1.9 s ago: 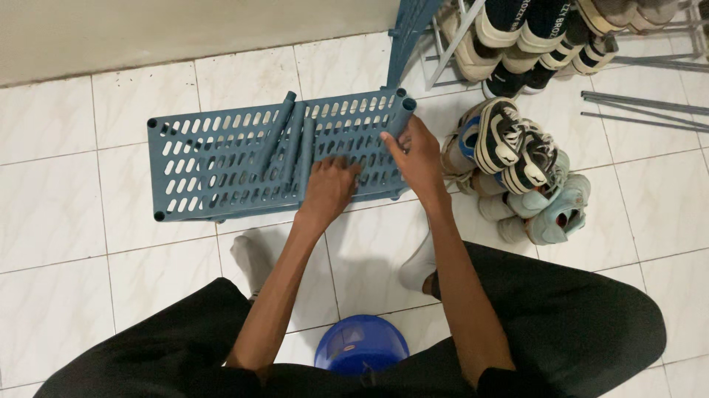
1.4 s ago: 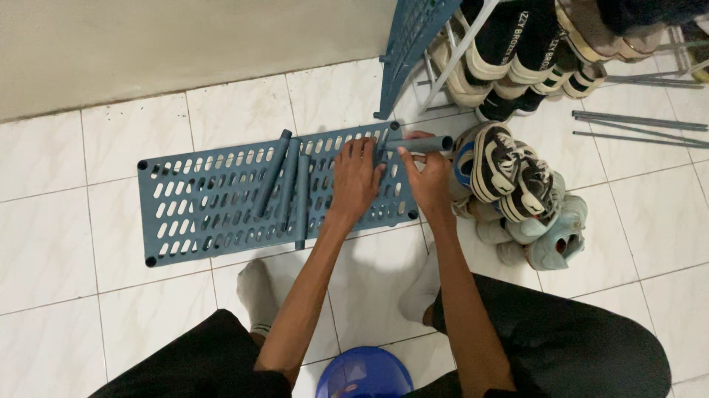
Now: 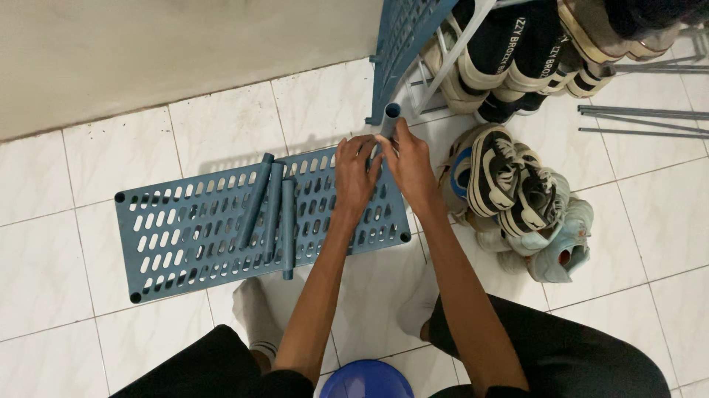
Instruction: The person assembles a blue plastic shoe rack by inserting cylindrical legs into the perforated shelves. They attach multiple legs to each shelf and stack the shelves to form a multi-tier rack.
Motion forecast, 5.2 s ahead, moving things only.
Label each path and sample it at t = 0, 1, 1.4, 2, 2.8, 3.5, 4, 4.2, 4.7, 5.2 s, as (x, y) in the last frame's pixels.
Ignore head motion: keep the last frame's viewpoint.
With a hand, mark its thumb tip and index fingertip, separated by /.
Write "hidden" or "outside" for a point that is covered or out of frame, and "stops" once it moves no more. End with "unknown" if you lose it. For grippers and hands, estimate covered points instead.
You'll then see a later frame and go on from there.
blue plastic shoe rack frame: (261, 219) (263, 217) (267, 220) (263, 219) (261, 220) (268, 208) (256, 197) (256, 197) (256, 197) (277, 193)
blue plastic tube leg: (389, 122) (391, 120) (390, 122) (387, 122) (390, 124) (396, 97) stops
blue plastic tube leg: (255, 201) (255, 201) (255, 201) (255, 201) (255, 201) (255, 201) (234, 176) (202, 175) (98, 200) (90, 175)
left hand: (379, 157)/(376, 140) (379, 158)/(377, 137) (380, 157)/(376, 142) (386, 160)/(375, 138) (379, 161)/(374, 138) (294, 176)/(288, 156) (234, 202)/(223, 191) (204, 204)/(191, 192) (109, 221)/(81, 209) (111, 206)/(88, 196)
right hand: (379, 138)/(391, 126) (378, 135)/(394, 123) (380, 140)/(390, 118) (383, 146)/(387, 123) (378, 144)/(394, 131) (347, 163)/(360, 158) (244, 205)/(246, 189) (221, 194)/(213, 173) (132, 197)/(111, 182) (86, 194)/(83, 180)

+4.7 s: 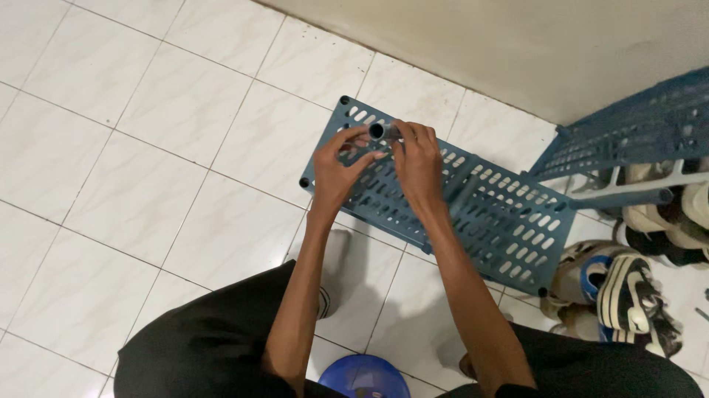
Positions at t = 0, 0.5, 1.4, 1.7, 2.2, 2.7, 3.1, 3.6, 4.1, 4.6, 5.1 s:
blue plastic shoe rack frame: (438, 201) (438, 203) (439, 207) (439, 207) (436, 207) (439, 207) (441, 207) (441, 205) (441, 208) (447, 218) (439, 204)
blue plastic tube leg: (383, 132) (367, 102) (341, 84) (341, 86) (340, 87) (340, 85) (344, 89) (354, 97) stops
blue plastic tube leg: (452, 213) (452, 213) (452, 213) (452, 213) (452, 213) (452, 213) (452, 213) (452, 213) (457, 233) (510, 247) (632, 273)
left hand: (378, 153)/(366, 129) (344, 130)/(335, 110) (345, 129)/(331, 104) (345, 129)/(332, 106) (345, 129)/(332, 107) (346, 132)/(334, 108) (348, 131)/(336, 110) (355, 134)/(352, 118) (458, 212)/(459, 196) (487, 271)/(501, 243) (499, 290)/(528, 276)
right hand: (395, 144)/(395, 124) (348, 112)/(353, 100) (335, 101)/(345, 90) (334, 101)/(343, 95) (334, 101)/(342, 96) (331, 101)/(347, 97) (337, 109)/(349, 104) (425, 149)/(431, 145) (476, 213)/(498, 209) (526, 227)/(541, 223) (620, 281)/(631, 283)

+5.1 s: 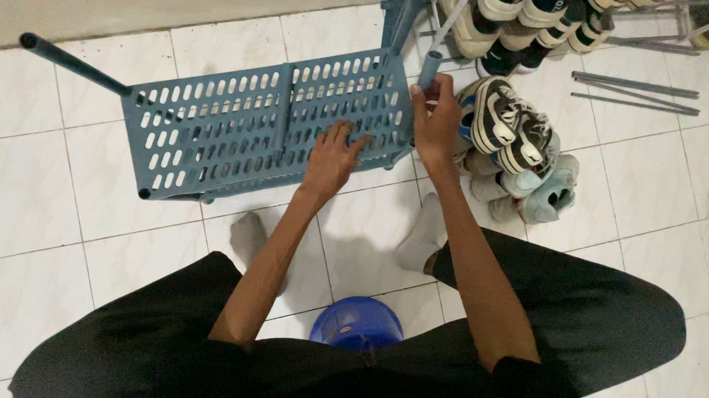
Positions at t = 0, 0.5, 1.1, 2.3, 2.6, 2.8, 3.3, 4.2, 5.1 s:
blue plastic shoe rack frame: (269, 126) (268, 120) (269, 121) (266, 120) (277, 125) (276, 124) (282, 113) (282, 113) (274, 104)
blue plastic tube leg: (427, 75) (437, 101) (436, 114) (427, 117) (431, 117) (430, 114) (429, 97) stops
blue plastic tube leg: (282, 108) (282, 108) (282, 108) (282, 108) (282, 108) (282, 108) (299, 96) (253, 74) (163, 142)
left hand: (358, 164)/(366, 136) (357, 152)/(368, 127) (411, 144)/(412, 126) (409, 146)/(409, 129) (405, 148)/(410, 131) (403, 147)/(409, 132) (308, 125)/(299, 107) (208, 134)/(198, 120) (157, 190)/(128, 176)
right hand: (414, 87)/(427, 83) (433, 97)/(449, 88) (430, 113)/(443, 102) (418, 125)/(435, 118) (420, 126)/(435, 122) (420, 128)/(432, 130) (348, 131)/(355, 133) (215, 119)/(213, 102) (125, 182)/(123, 166)

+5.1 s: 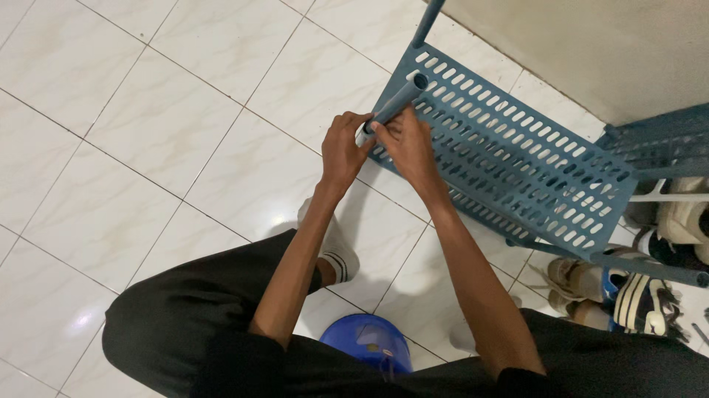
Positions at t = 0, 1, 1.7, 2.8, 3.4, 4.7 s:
blue plastic shoe rack frame: (498, 153) (496, 151) (496, 151) (502, 159) (507, 157) (488, 172)
blue plastic tube leg: (395, 104) (377, 108) (380, 108) (384, 121) (383, 113) (349, 134)
left hand: (375, 142)/(371, 115) (370, 136)/(366, 118) (374, 142)/(366, 122) (379, 144)/(372, 126) (385, 145)/(374, 121) (522, 128)/(523, 122)
right hand: (375, 123)/(383, 110) (369, 118)/(369, 104) (368, 118)/(375, 107) (376, 129)/(380, 116) (388, 128)/(396, 113) (534, 141)/(543, 132)

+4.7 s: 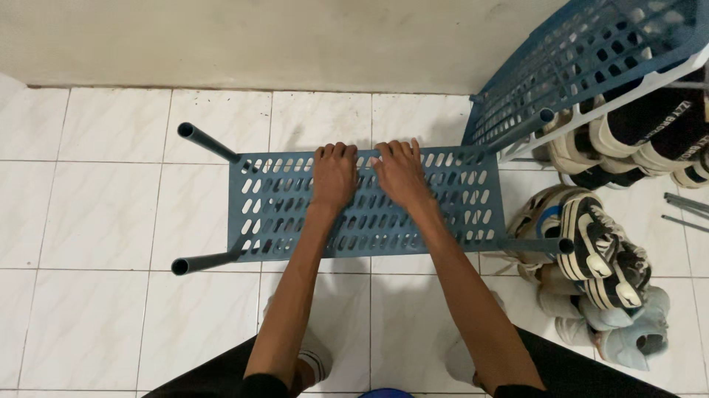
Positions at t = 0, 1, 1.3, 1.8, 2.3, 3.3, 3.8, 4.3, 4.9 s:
blue plastic shoe rack frame: (366, 202) (358, 151) (353, 136) (347, 134) (345, 128) (364, 146) stops
blue plastic tube leg: (518, 132) (528, 198) (515, 195) (483, 195) (465, 199) (476, 219) stops
blue plastic tube leg: (208, 144) (202, 211) (206, 220) (219, 213) (229, 202) (237, 208) stops
blue plastic tube leg: (534, 245) (479, 251) (467, 234) (442, 216) (429, 204) (423, 203) stops
blue plastic tube leg: (206, 262) (244, 255) (249, 240) (253, 226) (259, 210) (266, 221) stops
blue perforated shelf panel: (582, 61) (582, 61) (582, 61) (582, 61) (582, 61) (582, 61) (604, 67) (596, 89) (556, 121)
left hand: (356, 158)/(355, 153) (348, 156)/(352, 143) (344, 158)/(347, 143) (337, 162)/(345, 146) (335, 163)/(341, 148) (491, 146)/(496, 128) (529, 143)/(531, 130) (536, 138)/(535, 139) (497, 179)/(494, 177)
right hand: (375, 161)/(379, 148) (366, 159)/(368, 145) (363, 159)/(365, 144) (357, 163)/(359, 146) (355, 166)/(355, 150) (547, 134)/(546, 139) (531, 137)/(543, 128) (539, 140)/(547, 129) (532, 176)/(531, 164)

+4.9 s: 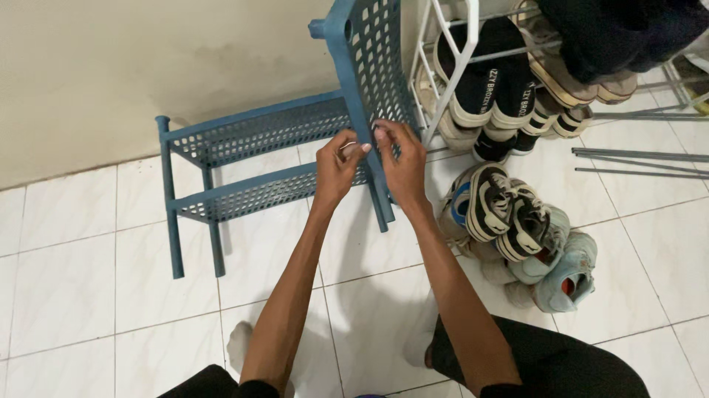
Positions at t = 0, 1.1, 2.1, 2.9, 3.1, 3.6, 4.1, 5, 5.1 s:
blue perforated shelf panel: (371, 83) (248, 191) (260, 227) (269, 234) (270, 234) (273, 237) (275, 241) stops
left hand: (367, 146)/(365, 145) (232, 255)/(232, 239) (251, 257)/(259, 253) (256, 232)/(256, 219) (256, 233)/(258, 220) (282, 238)/(288, 216) (325, 231)/(328, 218) (361, 229)/(369, 216) (360, 229)/(371, 215)
right hand: (379, 133)/(379, 124) (288, 174)/(297, 155) (245, 230)/(241, 210) (276, 235)/(268, 220) (280, 231)/(273, 215) (326, 228)/(321, 214) (349, 228)/(342, 213) (373, 227)/(381, 212) (374, 226)/(381, 212)

